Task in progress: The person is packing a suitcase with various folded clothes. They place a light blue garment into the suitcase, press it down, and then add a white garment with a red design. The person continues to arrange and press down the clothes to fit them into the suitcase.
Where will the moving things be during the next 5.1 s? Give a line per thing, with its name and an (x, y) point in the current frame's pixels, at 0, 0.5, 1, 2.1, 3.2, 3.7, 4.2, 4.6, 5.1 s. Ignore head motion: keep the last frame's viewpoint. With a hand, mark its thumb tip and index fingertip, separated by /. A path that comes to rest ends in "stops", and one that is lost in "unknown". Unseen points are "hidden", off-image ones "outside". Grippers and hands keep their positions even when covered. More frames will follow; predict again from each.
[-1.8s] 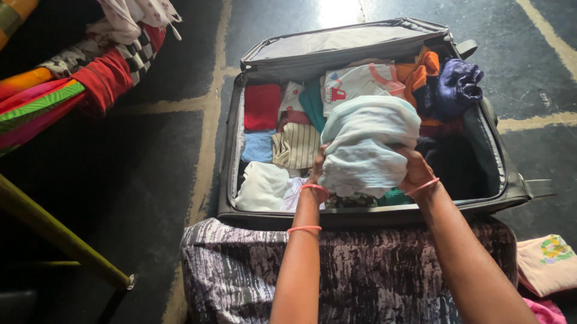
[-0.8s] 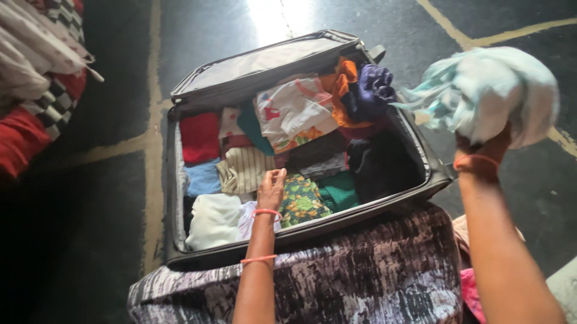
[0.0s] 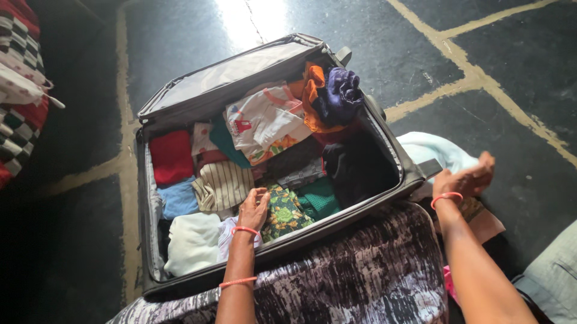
white garment with red design: (266, 120) (266, 120) (266, 120) (260, 120) (283, 195) stops
left hand: (267, 194)/(264, 190) (266, 197)/(264, 192) (287, 197)/(282, 192) (278, 197)/(275, 195) (277, 209)/(262, 202) (270, 212)/(253, 205) (301, 198)/(288, 179) (274, 192)/(251, 186) (281, 194)/(260, 186)
right hand: (445, 163)/(465, 154) (410, 181)/(416, 161) (423, 117)/(422, 111) (286, 133)/(284, 129) (304, 175)/(316, 152) (301, 187)/(305, 167) (299, 196)/(292, 173) (306, 173)/(316, 152) (296, 189)/(294, 170)

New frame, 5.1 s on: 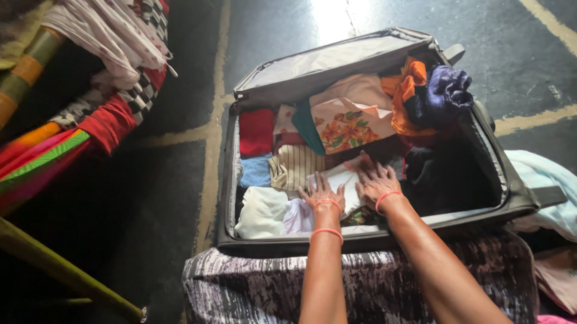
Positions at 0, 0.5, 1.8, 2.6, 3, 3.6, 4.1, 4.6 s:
left hand: (340, 186)/(320, 174) (349, 189)/(338, 169) (344, 187)/(332, 168) (349, 192)/(337, 176) (331, 182)/(309, 170) (328, 188)/(304, 181) (339, 189)/(317, 178) (346, 189)/(334, 172)
right hand: (357, 184)/(358, 166) (351, 188)/(350, 170) (352, 186)/(353, 164) (354, 192)/(353, 173) (361, 173)/(370, 151) (369, 172)/(382, 153) (361, 182)/(365, 165) (353, 190)/(351, 173)

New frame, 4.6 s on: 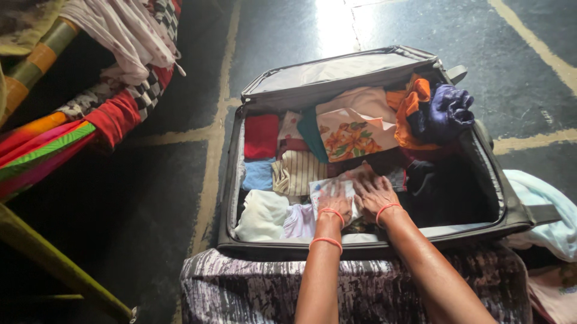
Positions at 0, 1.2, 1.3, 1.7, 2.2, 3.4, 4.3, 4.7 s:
left hand: (350, 196)/(338, 179) (348, 194)/(336, 175) (354, 201)/(343, 183) (332, 196)/(314, 182) (335, 202)/(313, 193) (342, 205)/(326, 191) (325, 195)/(305, 185) (350, 214)/(333, 200)
right hand: (356, 197)/(355, 180) (359, 192)/(362, 171) (360, 200)/(361, 181) (372, 185)/(384, 166) (377, 189)/(389, 172) (367, 200)/(372, 183) (372, 186)/(388, 170) (361, 205)/(367, 190)

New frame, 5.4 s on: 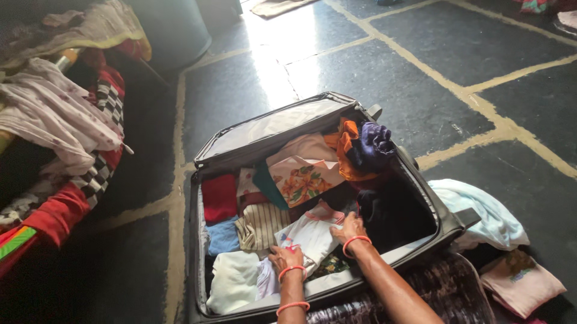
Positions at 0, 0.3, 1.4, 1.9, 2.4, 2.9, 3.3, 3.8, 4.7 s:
white garment with red design: (313, 236) (317, 232) (321, 227) (324, 228) (319, 236) (321, 235) (325, 231) (318, 239) (318, 234)
left hand: (296, 248)/(275, 250) (295, 240)/(278, 234) (313, 243)/(294, 235) (311, 251)/(297, 241) (305, 255)/(293, 243) (326, 245)/(318, 222) (318, 242)/(298, 230) (319, 246)/(306, 230) (320, 246)/(306, 231)
right hand: (331, 229)/(351, 217) (333, 221)/(336, 222) (333, 206)/(330, 193) (343, 209)/(351, 191) (322, 233)/(321, 215) (326, 230)/(321, 212) (343, 212)/(352, 196) (326, 243)/(321, 223) (326, 241)/(324, 220)

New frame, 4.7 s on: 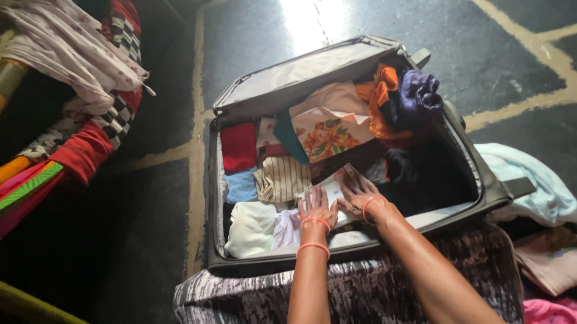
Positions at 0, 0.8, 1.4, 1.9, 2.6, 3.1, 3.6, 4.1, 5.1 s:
white garment with red design: (335, 193) (339, 189) (346, 187) outside outside (536, 259) (530, 249) (537, 250) hidden
left hand: (336, 205)/(323, 190) (333, 197)/(315, 185) (301, 181)/(294, 182) (283, 178)/(280, 182) (302, 202)/(300, 196) (303, 201)/(300, 195) (302, 202)/(300, 195) (305, 205)/(301, 196) (337, 212)/(329, 194)
right hand: (343, 201)/(343, 181) (350, 193)/(351, 196) (355, 181)/(351, 182) outside (573, 282)/(573, 274) (518, 275)/(511, 269) (490, 258)/(474, 256) (495, 233)/(520, 219) (334, 167)/(329, 150)

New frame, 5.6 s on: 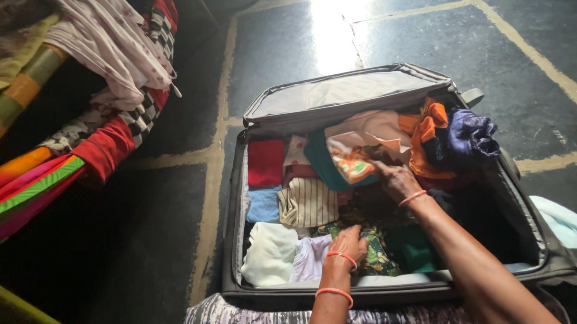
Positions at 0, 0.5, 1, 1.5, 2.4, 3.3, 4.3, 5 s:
pale pink garment with orange flowers: (365, 147) (367, 155) (368, 182) (359, 216) (379, 223) (377, 220) (370, 221) (368, 215)
left hand: (364, 236)/(357, 228) (351, 223)/(349, 225) (330, 205)/(326, 207) (339, 230)/(325, 226) (335, 224)/(325, 221) (365, 226)/(360, 201) (375, 221)/(356, 206) (368, 224)/(352, 205)
right hand: (382, 173)/(373, 161) (379, 186)/(375, 163) (382, 208)/(375, 194) (376, 231)/(363, 213) (402, 196)/(407, 184) (376, 227)/(369, 198) (383, 232)/(381, 199) (375, 217)/(376, 194)

